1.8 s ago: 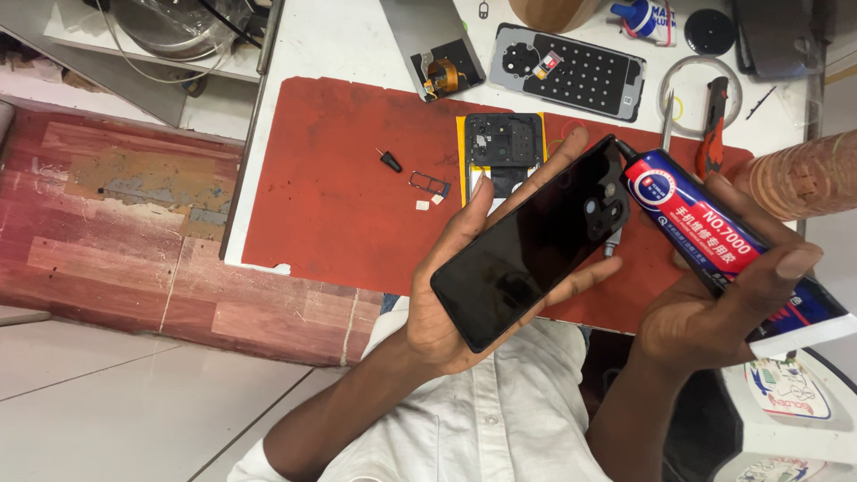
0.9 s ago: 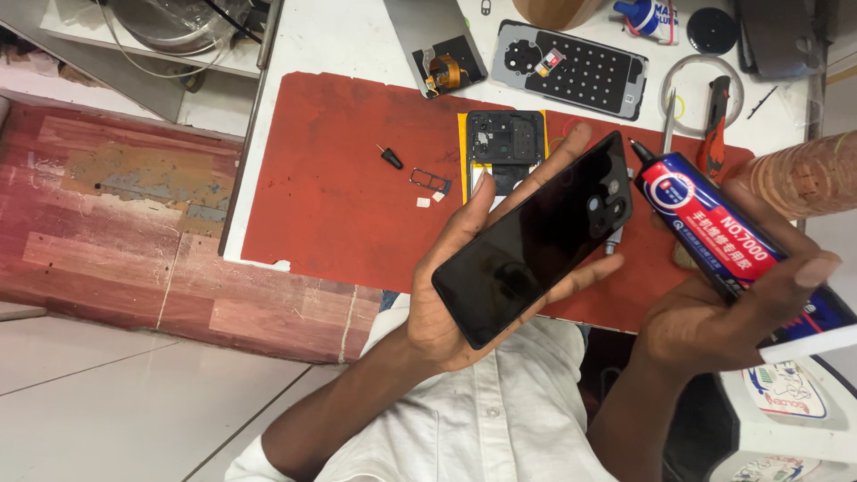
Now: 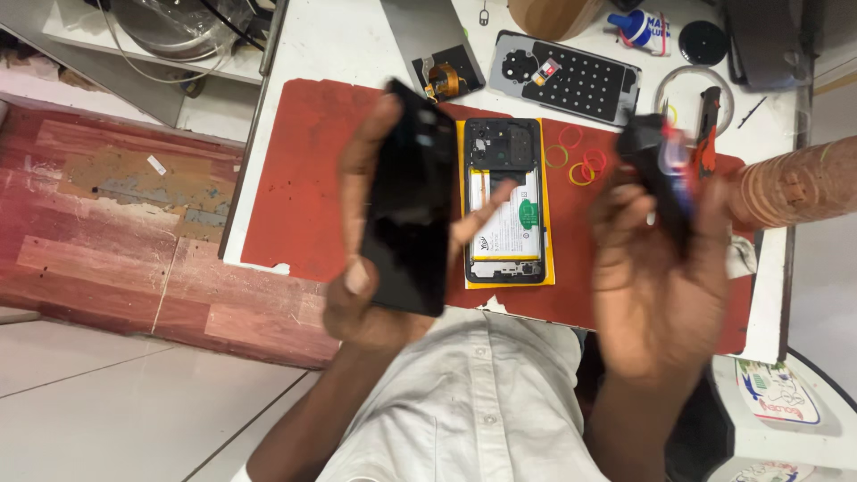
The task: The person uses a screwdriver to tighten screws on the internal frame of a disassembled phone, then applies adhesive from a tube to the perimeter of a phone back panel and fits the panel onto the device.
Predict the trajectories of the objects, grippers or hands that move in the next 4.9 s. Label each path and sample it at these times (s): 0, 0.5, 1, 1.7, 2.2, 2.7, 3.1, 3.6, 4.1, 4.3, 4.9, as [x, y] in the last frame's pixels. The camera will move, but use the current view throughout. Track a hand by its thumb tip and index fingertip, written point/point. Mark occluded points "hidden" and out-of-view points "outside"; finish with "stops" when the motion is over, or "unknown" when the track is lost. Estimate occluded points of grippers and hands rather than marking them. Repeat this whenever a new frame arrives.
black phone back panel: [408, 201] [327, 164] [282, 139] [181, 147] [265, 175] [327, 173] [328, 171] [338, 170] [344, 171] [348, 174] [357, 177]
red and blue adhesive tube: [666, 181] [467, 188] [200, 235] [147, 283] [138, 323] [314, 300] [328, 284] [330, 284] [325, 288] [317, 291] [327, 296]
small black adhesive cap: [395, 162] [395, 162] hidden hidden [475, 249] [571, 277] [560, 286] [555, 281] [542, 277] [540, 273] [509, 271]
left hand: [352, 260]/[384, 102] [207, 222]/[297, 136] [315, 272]/[296, 160] [330, 288]/[267, 218] [413, 283]/[378, 223] [472, 290]/[440, 231] [473, 285]/[440, 222] [473, 288]/[444, 226] [474, 288]/[450, 228] [476, 288]/[451, 231] [479, 287]/[457, 230]
right hand: [735, 189]/[660, 156] [610, 172]/[514, 144] [464, 199]/[404, 170] [369, 177]/[367, 154] [469, 271]/[495, 242] [570, 285]/[592, 282] [555, 290]/[561, 257] [546, 283]/[554, 259] [533, 277]/[547, 262] [527, 267]/[543, 244] [471, 270]/[520, 217]

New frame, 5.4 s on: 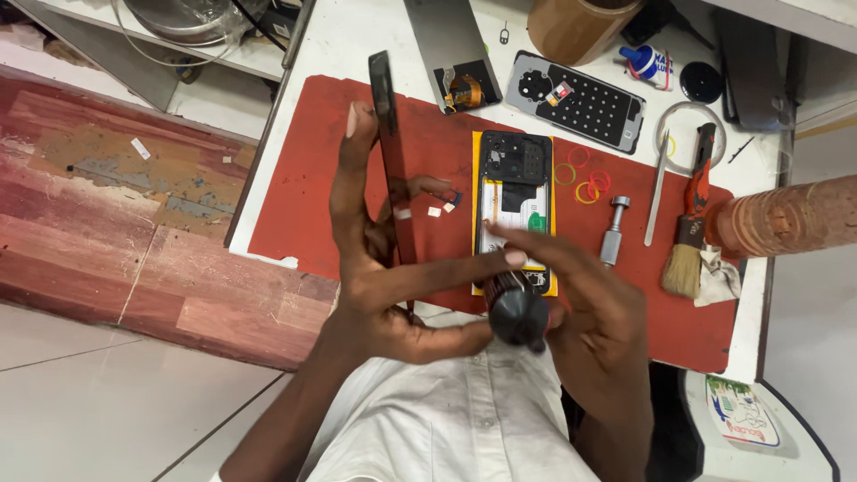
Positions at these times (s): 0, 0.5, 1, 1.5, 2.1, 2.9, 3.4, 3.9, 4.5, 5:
black phone back panel: [394, 174] [444, 201] [509, 221] [572, 289] [659, 284] [589, 274] [667, 277] [536, 219] [518, 216] [518, 215]
red and blue adhesive tube: [514, 303] [662, 226] [647, 233] stops
small black adhesive cap: [536, 343] [678, 146] [641, 157] stops
phone body with battery: [514, 210] [514, 210] [514, 210] [514, 210] [514, 210] [524, 219] [517, 223] [503, 223] [509, 220] [512, 218]
left hand: [507, 314]/[500, 254] [388, 279]/[421, 127] [337, 192]/[428, 115] [397, 192]/[509, 157] [484, 176]/[456, 125] [506, 154]/[499, 134] [435, 160]/[499, 128] [424, 169]/[485, 127] [422, 174]/[477, 122] [428, 173]/[480, 119]
right hand: [525, 293]/[517, 245] [671, 250]/[681, 247] [606, 256]/[591, 219] [609, 320]/[618, 173] [756, 273]/[670, 213] [660, 259]/[584, 208] [760, 278]/[661, 208] [489, 241]/[574, 178] [476, 245]/[550, 180] [477, 249]/[550, 183]

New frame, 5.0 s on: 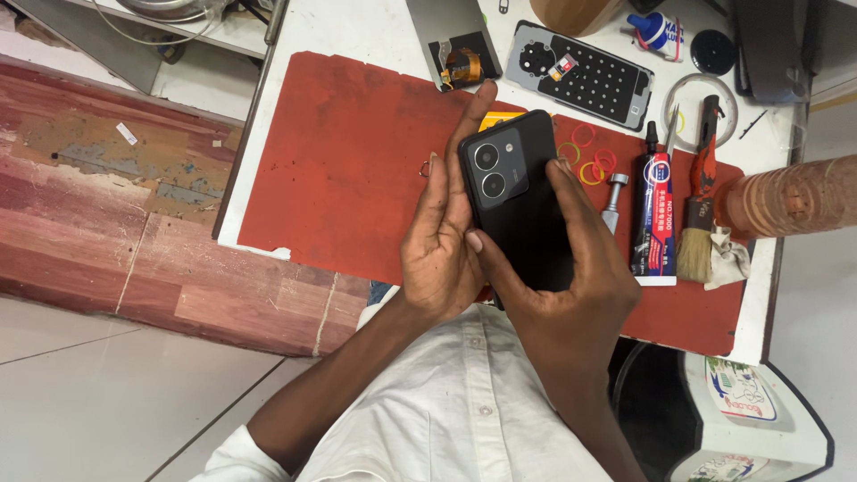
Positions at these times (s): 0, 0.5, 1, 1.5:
phone body with battery: [514, 206] [518, 205] [534, 203] [544, 208]
left hand: [421, 156]/[478, 94] [450, 164]/[486, 103] [464, 163]/[492, 98] [470, 168]/[498, 112]

